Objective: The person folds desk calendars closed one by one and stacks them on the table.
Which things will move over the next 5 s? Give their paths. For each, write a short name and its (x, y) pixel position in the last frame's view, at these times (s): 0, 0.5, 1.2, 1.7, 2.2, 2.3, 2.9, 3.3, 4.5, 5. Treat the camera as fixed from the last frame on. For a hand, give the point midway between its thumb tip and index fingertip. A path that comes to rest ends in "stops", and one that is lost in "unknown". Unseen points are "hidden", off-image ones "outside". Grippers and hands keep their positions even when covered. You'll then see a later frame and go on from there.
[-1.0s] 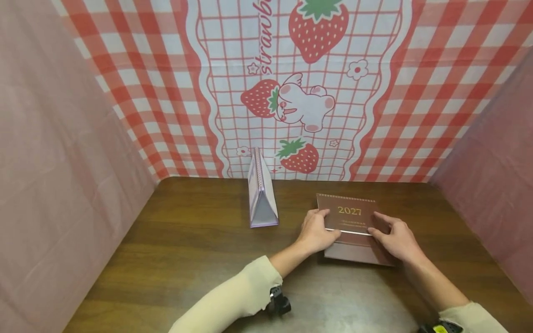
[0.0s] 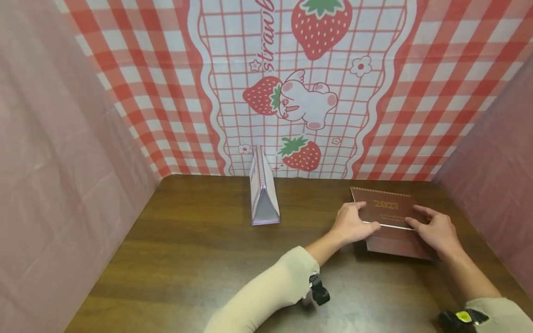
brown 2027 desk calendar: (390, 222) (399, 223) (398, 227) stops
left hand: (377, 212) (388, 214) (387, 220) (386, 221) (385, 221) (385, 220) (379, 212) (378, 211) (353, 220) (341, 221)
right hand: (415, 211) (426, 208) (424, 210) (424, 211) (422, 211) (422, 211) (421, 209) (419, 199) (375, 197) (356, 202)

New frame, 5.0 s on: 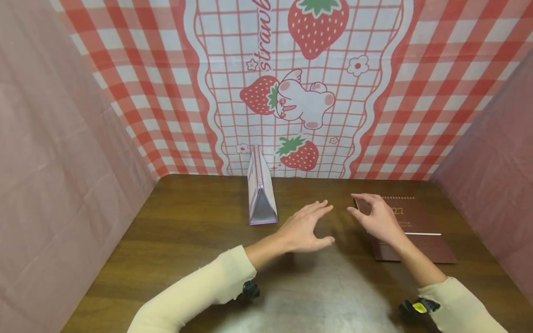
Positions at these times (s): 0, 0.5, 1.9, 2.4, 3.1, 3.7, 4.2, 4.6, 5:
left hand: (338, 220) (326, 208) (280, 171) (262, 166) (253, 157) (259, 152) stops
right hand: (353, 202) (339, 203) (311, 216) (307, 215) (292, 217) (278, 222) (272, 218) (271, 216) (270, 213)

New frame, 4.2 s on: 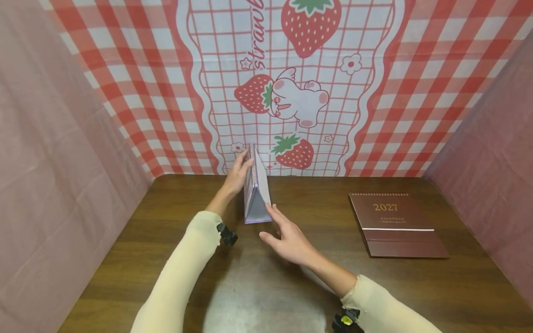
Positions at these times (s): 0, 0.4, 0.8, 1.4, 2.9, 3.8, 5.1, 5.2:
right hand: (268, 217) (266, 215) (266, 212) (271, 211) (268, 213) (270, 212) (271, 209) (273, 207)

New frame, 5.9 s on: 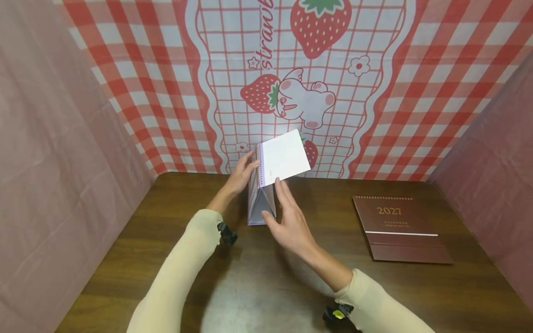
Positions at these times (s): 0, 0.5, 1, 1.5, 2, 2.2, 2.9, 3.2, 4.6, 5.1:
left hand: (261, 155) (249, 138) (237, 122) (232, 120) (220, 134) (216, 143) (232, 166) (239, 169) (265, 150) (269, 157)
right hand: (275, 195) (267, 190) (256, 192) (255, 199) (256, 200) (257, 201) (258, 206) (259, 206) (268, 216) (268, 215)

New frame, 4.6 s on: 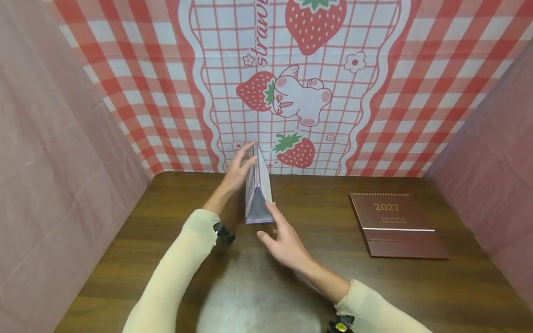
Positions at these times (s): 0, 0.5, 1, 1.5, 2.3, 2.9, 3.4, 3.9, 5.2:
left hand: (261, 148) (266, 155) (267, 154) (266, 156) (266, 156) (267, 156) (267, 155) (265, 156) (231, 129)
right hand: (266, 214) (266, 213) (268, 211) (271, 211) (277, 206) (280, 199) (279, 194) (272, 186) (253, 195)

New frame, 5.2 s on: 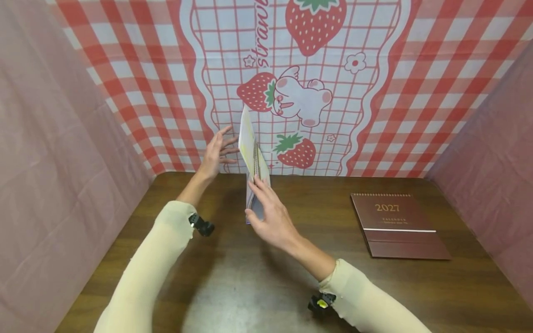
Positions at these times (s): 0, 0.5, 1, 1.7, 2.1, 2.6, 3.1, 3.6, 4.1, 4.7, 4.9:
left hand: (232, 130) (226, 131) (219, 140) (227, 168) (235, 178) (243, 180) (246, 176) (252, 163) (263, 159) stops
right hand: (253, 195) (253, 198) (252, 203) (255, 207) (255, 212) (255, 213) (260, 207) (274, 206) stops

